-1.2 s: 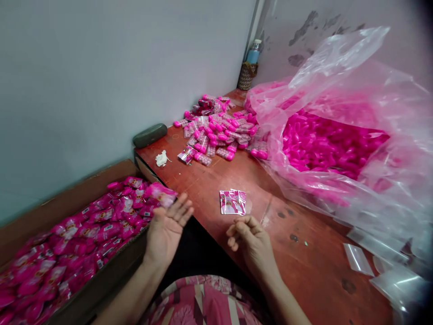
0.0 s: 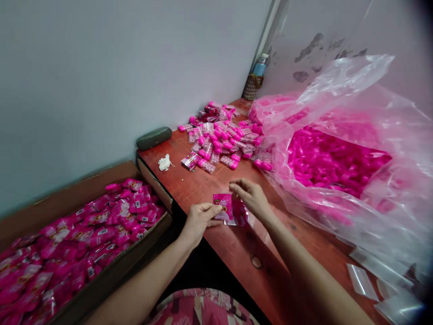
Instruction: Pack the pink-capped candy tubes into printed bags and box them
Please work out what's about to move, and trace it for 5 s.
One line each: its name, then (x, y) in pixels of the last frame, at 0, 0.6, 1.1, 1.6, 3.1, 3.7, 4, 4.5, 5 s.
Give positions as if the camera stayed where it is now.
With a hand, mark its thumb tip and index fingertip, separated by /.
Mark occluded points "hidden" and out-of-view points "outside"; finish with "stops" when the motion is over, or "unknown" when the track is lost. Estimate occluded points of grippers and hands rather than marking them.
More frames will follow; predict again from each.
pink printed bag: (223, 206) (201, 196) (199, 192) (218, 194) (221, 200) (161, 194) hidden hidden hidden
pink-capped candy tube: (229, 162) (231, 177) (228, 194) (226, 215) (225, 218) (162, 192) hidden hidden hidden
pink printed bag: hidden hidden hidden hidden hidden (238, 214) (238, 214) (243, 212) (229, 205)
left hand: (222, 206)/(224, 211) (201, 196)/(201, 197) (197, 191)/(198, 194) (215, 195)/(218, 199) (224, 210)/(226, 215) (159, 201)/(180, 193) (237, 219)/(236, 203) (236, 218)/(242, 207) (226, 202)/(227, 207)
right hand: (230, 184)/(229, 185) (241, 177)/(238, 167) (228, 197)/(229, 204) (226, 222)/(225, 222) (231, 221)/(231, 216) (245, 217)/(243, 213) (258, 220)/(254, 219) (245, 211)/(247, 204) (249, 171)/(248, 171)

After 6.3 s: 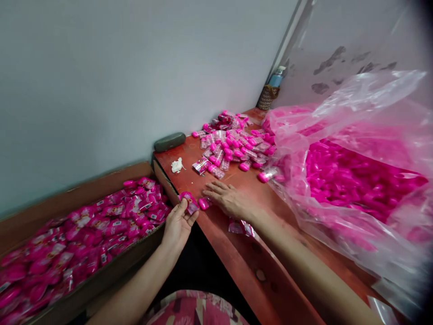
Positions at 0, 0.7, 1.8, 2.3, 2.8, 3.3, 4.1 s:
pink printed bag: (189, 202) (198, 200) (216, 199) (226, 197) (233, 204) (221, 208) hidden
pink-capped candy tube: (206, 203) (235, 208) (225, 220) (232, 220) (234, 222) (224, 219) hidden
left hand: (186, 202)/(186, 201) (197, 197)/(197, 197) (214, 196)/(216, 201) (231, 205)/(230, 213) (239, 216)/(238, 223) (225, 219)/(226, 225) (235, 222)/(238, 216)
right hand: (215, 199)/(204, 194) (237, 212)/(237, 207) (223, 226)/(223, 230) (227, 226)/(227, 230) (232, 225)/(229, 232) (228, 228)/(230, 225) (261, 228)/(258, 227)

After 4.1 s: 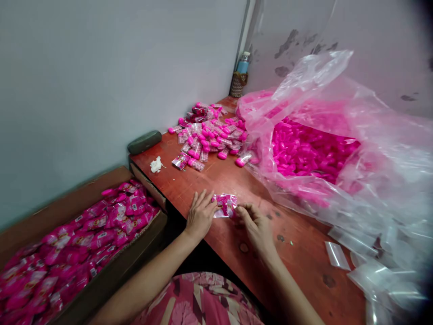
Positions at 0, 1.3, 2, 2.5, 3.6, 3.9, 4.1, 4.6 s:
pink printed bag: (223, 205) (200, 188) (213, 187) (210, 189) hidden hidden hidden hidden
pink-capped candy tube: (244, 160) hidden (218, 208) (218, 206) hidden hidden hidden hidden
pink printed bag: hidden hidden hidden hidden (222, 204) (217, 199) (209, 200) (185, 191)
left hand: (218, 208)/(220, 202) (198, 187)/(199, 189) (214, 194)/(215, 201) (216, 199)/(218, 205) (218, 208)/(224, 200) (215, 200)/(216, 194) (209, 198)/(212, 204) (184, 189)/(184, 191)

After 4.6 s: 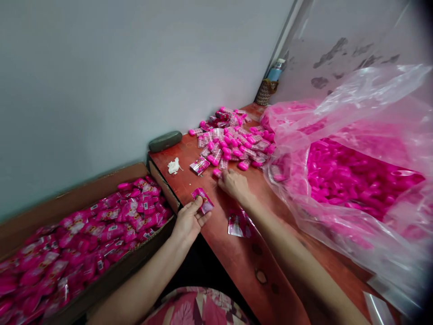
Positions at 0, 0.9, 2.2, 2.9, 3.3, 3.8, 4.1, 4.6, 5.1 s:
pink printed bag: (202, 200) (218, 202) (223, 200) (226, 208) hidden hidden hidden hidden hidden
pink-capped candy tube: (221, 175) (233, 218) (231, 222) (231, 221) hidden hidden hidden hidden hidden
pink printed bag: hidden hidden hidden hidden (241, 224) (241, 224) (245, 225) (230, 212) (209, 200)
pink-capped candy tube: (244, 164) (244, 164) (244, 164) (244, 164) (244, 164) (244, 164) (244, 164) (244, 164) (246, 173)
left hand: (202, 199)/(201, 200) (218, 199)/(218, 200) (233, 212)/(233, 218) (235, 224)/(235, 231) (191, 208)/(197, 194) (238, 224)/(241, 219) (237, 226)/(245, 221) (232, 211)/(232, 219) (210, 198)/(211, 201)
right hand: (220, 178)/(222, 177) (232, 225)/(228, 228) (238, 230)/(234, 221) (234, 228)/(238, 225) (256, 223)/(255, 227) (260, 224)/(258, 229) (252, 223)/(255, 213) (245, 190)/(242, 186) (246, 175)/(246, 171)

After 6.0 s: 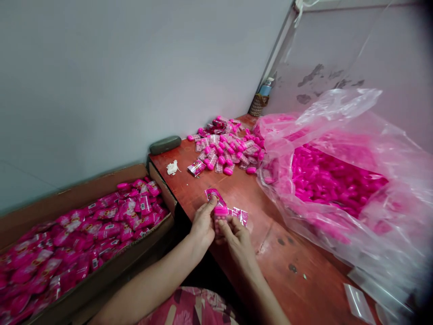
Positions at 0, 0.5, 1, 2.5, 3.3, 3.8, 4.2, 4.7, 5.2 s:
pink printed bag: hidden hidden hidden (230, 220) (235, 212) (217, 208) (207, 193) (215, 194) (218, 194)
pink-capped candy tube: (229, 169) (229, 169) (229, 169) (229, 169) (229, 169) (229, 168) (235, 182) (229, 208) (229, 209)
left hand: (215, 195)/(218, 205) (225, 205)/(225, 210) (227, 206)/(227, 213) (208, 212)/(206, 196) (233, 216)/(233, 206) (218, 205)/(216, 211) (206, 189)/(206, 192) (213, 190)/(212, 191) (217, 190)/(216, 193)

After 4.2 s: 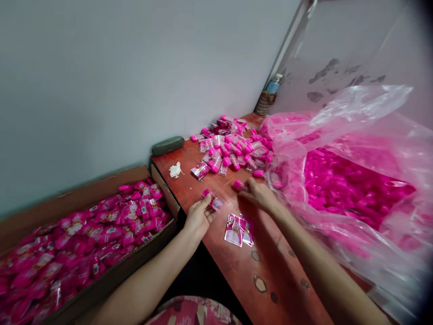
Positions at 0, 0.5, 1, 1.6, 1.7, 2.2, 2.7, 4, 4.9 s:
pink printed bag: (212, 200) (220, 201) (223, 201) (231, 200) (232, 201) (234, 209) (187, 195) hidden hidden
pink-capped candy tube: (241, 187) (237, 221) (238, 222) (238, 225) (240, 226) (241, 226) (199, 201) hidden hidden
pink printed bag: hidden hidden hidden hidden hidden hidden (235, 230) (229, 219) (209, 204)
pink-capped candy tube: (258, 172) (258, 172) (258, 172) (258, 172) (258, 172) (258, 172) (258, 172) (259, 172) (241, 207)
left hand: (211, 195)/(210, 198) (218, 196)/(217, 198) (222, 197)/(222, 199) (237, 210)/(236, 216) (238, 212)/(237, 218) (241, 218)/(241, 226) (196, 205)/(205, 202) (234, 215)/(232, 220) (207, 198)/(207, 200)
right hand: (241, 192)/(244, 188) (237, 222)/(237, 218) (237, 223)/(237, 220) (237, 225)/(237, 222) (238, 226)/(238, 223) (240, 228)/(244, 223) (248, 225)/(248, 220) (260, 178)/(253, 174) (241, 209)/(241, 214)

